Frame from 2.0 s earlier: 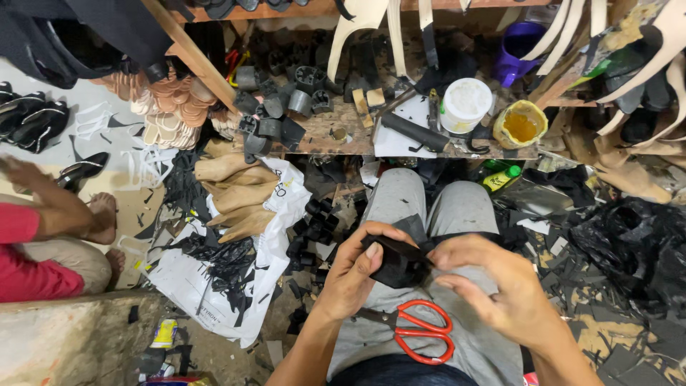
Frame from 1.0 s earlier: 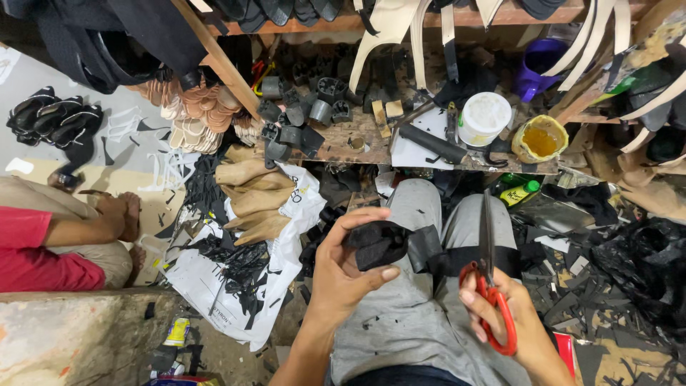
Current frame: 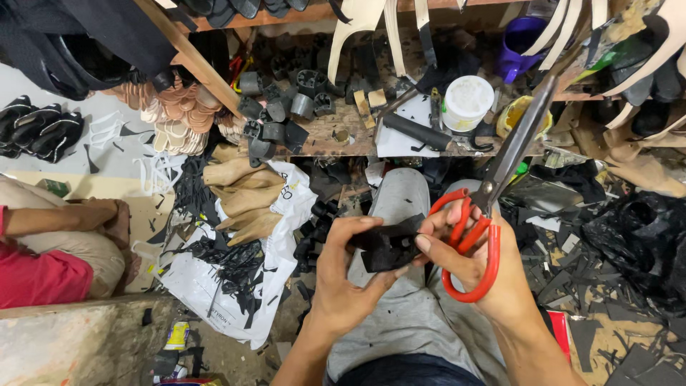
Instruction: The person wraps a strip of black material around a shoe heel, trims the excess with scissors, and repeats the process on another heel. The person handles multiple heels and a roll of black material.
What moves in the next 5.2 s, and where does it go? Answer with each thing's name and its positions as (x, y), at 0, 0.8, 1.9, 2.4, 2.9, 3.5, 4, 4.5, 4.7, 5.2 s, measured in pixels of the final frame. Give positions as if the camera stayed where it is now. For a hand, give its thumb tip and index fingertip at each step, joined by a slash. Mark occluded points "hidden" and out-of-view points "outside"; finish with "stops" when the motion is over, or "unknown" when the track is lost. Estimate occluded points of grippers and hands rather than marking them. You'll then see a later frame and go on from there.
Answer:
red-handled scissors: (490, 193) (440, 253) (432, 255) (464, 244) (451, 261) hidden hidden (411, 328) stops
black-covered shoe heel: (386, 247) (370, 243) (370, 251) (368, 237) (368, 236) (371, 208) (410, 225) (424, 245) (420, 261) (418, 242)
left hand: (400, 270)/(378, 225) (389, 270)/(382, 237) (387, 274)/(340, 201) (386, 253)/(366, 206) (389, 248)/(363, 210) (386, 226)/(359, 182) (416, 236)/(412, 201) (427, 279)/(390, 194) (419, 290)/(380, 199) (429, 269)/(390, 205)
right hand: (424, 242)/(452, 217) (427, 292)/(454, 236) (421, 293)/(450, 240) (445, 250)/(482, 256) (428, 272)/(461, 277) (418, 243)/(426, 240) (431, 244)/(436, 238) (458, 219)/(426, 205) (424, 232)/(393, 236) (434, 218)/(399, 223)

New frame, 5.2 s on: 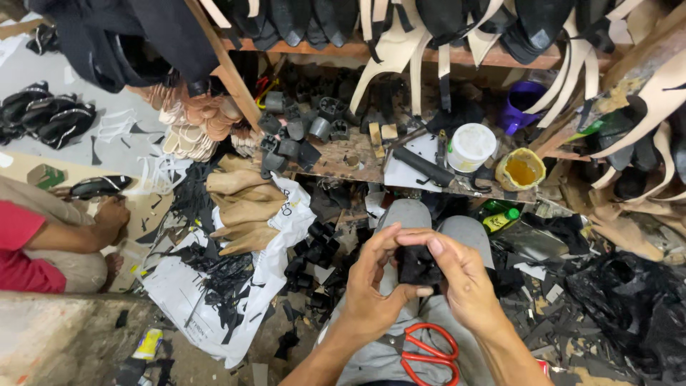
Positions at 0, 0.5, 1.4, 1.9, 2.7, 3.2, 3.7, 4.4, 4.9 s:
red-handled scissors: (411, 347) (411, 347) (411, 347) (411, 347) (411, 347) (411, 347) (411, 347) (406, 343) (461, 322)
black-covered shoe heel: (419, 265) (442, 263) (443, 269) (437, 260) (414, 244) (403, 248) (406, 244) (374, 223) (380, 232)
left hand: (427, 292)/(396, 227) (454, 284)/(432, 241) (445, 297)/(443, 242) (446, 280)/(433, 239) (424, 258)/(401, 218) (399, 243)/(402, 218) (413, 263)/(403, 235) (367, 235)/(361, 212) (377, 246)/(372, 218)
right hand: (437, 242)/(403, 244) (469, 235)/(434, 225) (459, 238)/(428, 230) (463, 243)/(432, 226) (457, 257)/(441, 216) (413, 279)/(421, 229) (424, 266)/(426, 264) (427, 363)/(426, 340) (439, 322)/(447, 311)

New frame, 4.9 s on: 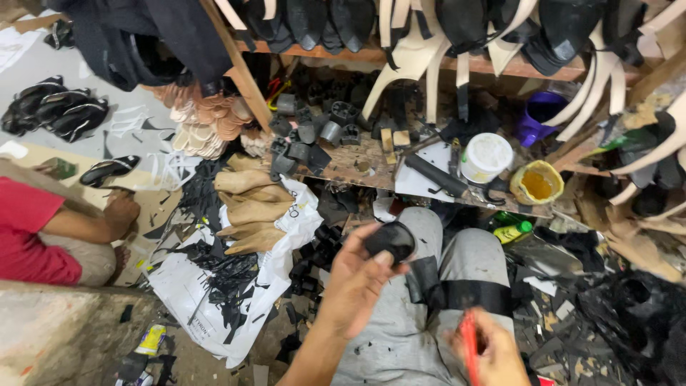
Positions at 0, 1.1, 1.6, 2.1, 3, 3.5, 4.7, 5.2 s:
red-handled scissors: (468, 338) (529, 253) (432, 290) (431, 290) (432, 292) (441, 299) (412, 369) (412, 369)
black-covered shoe heel: (389, 243) (406, 254) (386, 241) (390, 248) (382, 249) (374, 246) (408, 282) (420, 290)
left hand: (386, 258)/(382, 228) (415, 267)/(407, 241) (369, 248)/(371, 227) (366, 244)/(377, 228) (399, 273)/(373, 237) (387, 267)/(361, 234) (412, 302)/(412, 254) (412, 302)/(419, 265)
right hand: (445, 336)/(454, 325) (474, 280)/(482, 274) (412, 318)/(444, 272) (422, 317)/(442, 296) (409, 328)/(443, 281) (422, 327)/(449, 286) (456, 291)/(435, 265) (450, 270)/(410, 252)

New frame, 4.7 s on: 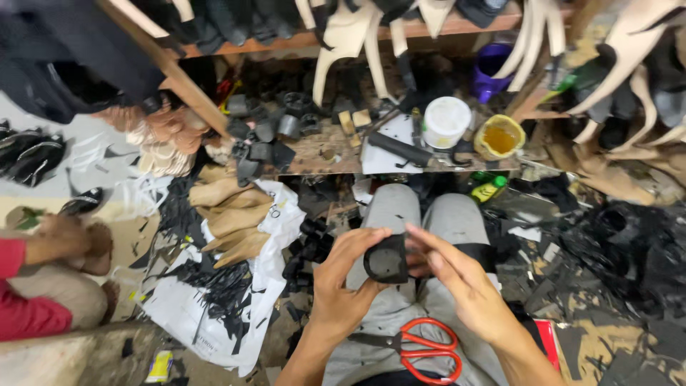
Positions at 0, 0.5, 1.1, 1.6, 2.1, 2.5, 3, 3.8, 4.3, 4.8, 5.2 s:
black-covered shoe heel: (387, 261) (399, 267) (422, 252) (431, 243) (427, 231) (425, 239) (417, 233) (404, 241) (401, 239) (421, 233) (419, 234)
left hand: (393, 280)/(383, 233) (394, 280)/(392, 242) (425, 278)/(408, 230) (433, 274)/(417, 221) (437, 259)/(403, 215) (433, 260)/(406, 220) (425, 255)/(400, 211) (409, 268)/(390, 218) (407, 268)/(387, 224) (430, 259)/(408, 211) (424, 246)/(408, 219)
right hand: (436, 260)/(413, 238) (422, 242)/(383, 231) (440, 231)/(419, 219) (453, 218)/(431, 210) (454, 213)/(430, 199) (449, 218)/(427, 208) (450, 218)/(428, 210) (426, 234)/(399, 214) (413, 250)/(397, 215) (444, 224)/(424, 206) (442, 216)/(429, 205)

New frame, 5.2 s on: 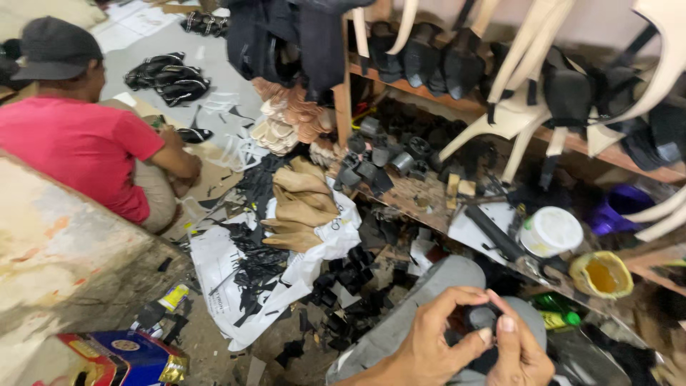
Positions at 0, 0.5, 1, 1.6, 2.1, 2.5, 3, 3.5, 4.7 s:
black-covered shoe heel: (479, 321) (479, 317) (492, 320) (463, 314) (465, 327) (466, 319) (470, 337) (454, 335) (483, 322)
left hand: (485, 335)/(480, 301) (491, 326)/(490, 293) (489, 318)/(502, 292) (433, 288)/(462, 289) (466, 354)/(472, 292) (470, 343)/(470, 295) (463, 357)/(473, 317) (450, 345)/(469, 303) (485, 332)/(494, 300)
right hand: (507, 317)/(496, 299) (511, 303)/(489, 270) (535, 316)/(502, 291) (474, 332)/(478, 295) (500, 330)/(481, 298) (483, 331)/(480, 293) (492, 333)/(475, 302) (470, 334)/(463, 300) (507, 318)/(498, 298)

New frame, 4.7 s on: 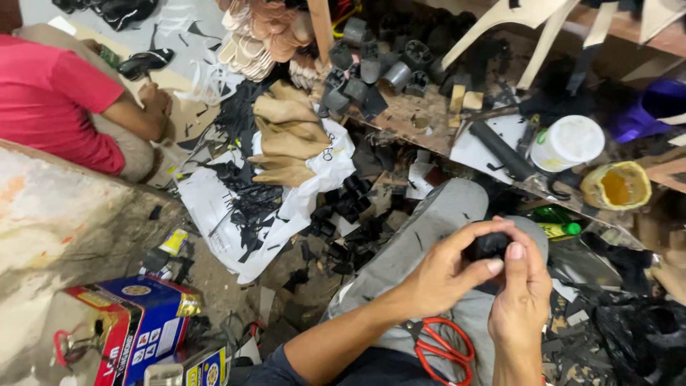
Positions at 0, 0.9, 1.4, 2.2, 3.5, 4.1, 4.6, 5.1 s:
black-covered shoe heel: (489, 249) hidden hidden hidden hidden (332, 244) (333, 237) (352, 203)
strip of black material: (499, 286) (499, 286) (499, 286) (535, 308) (511, 323) (579, 325) (577, 329) (559, 317)
left hand: (491, 260)/(503, 227) (385, 231)/(387, 219) (389, 234)/(390, 219) (454, 305)/(471, 277) (454, 304)/(449, 291) (358, 258)/(351, 243) (354, 244)/(348, 242) (371, 213)/(373, 202)
right hand: (514, 243)/(505, 222) (437, 337)/(433, 317) (468, 304)/(473, 287) (571, 302)/(579, 297) (482, 308)/(487, 293) (550, 310)/(564, 303) (554, 309)/(569, 307) (535, 282)/(550, 284)

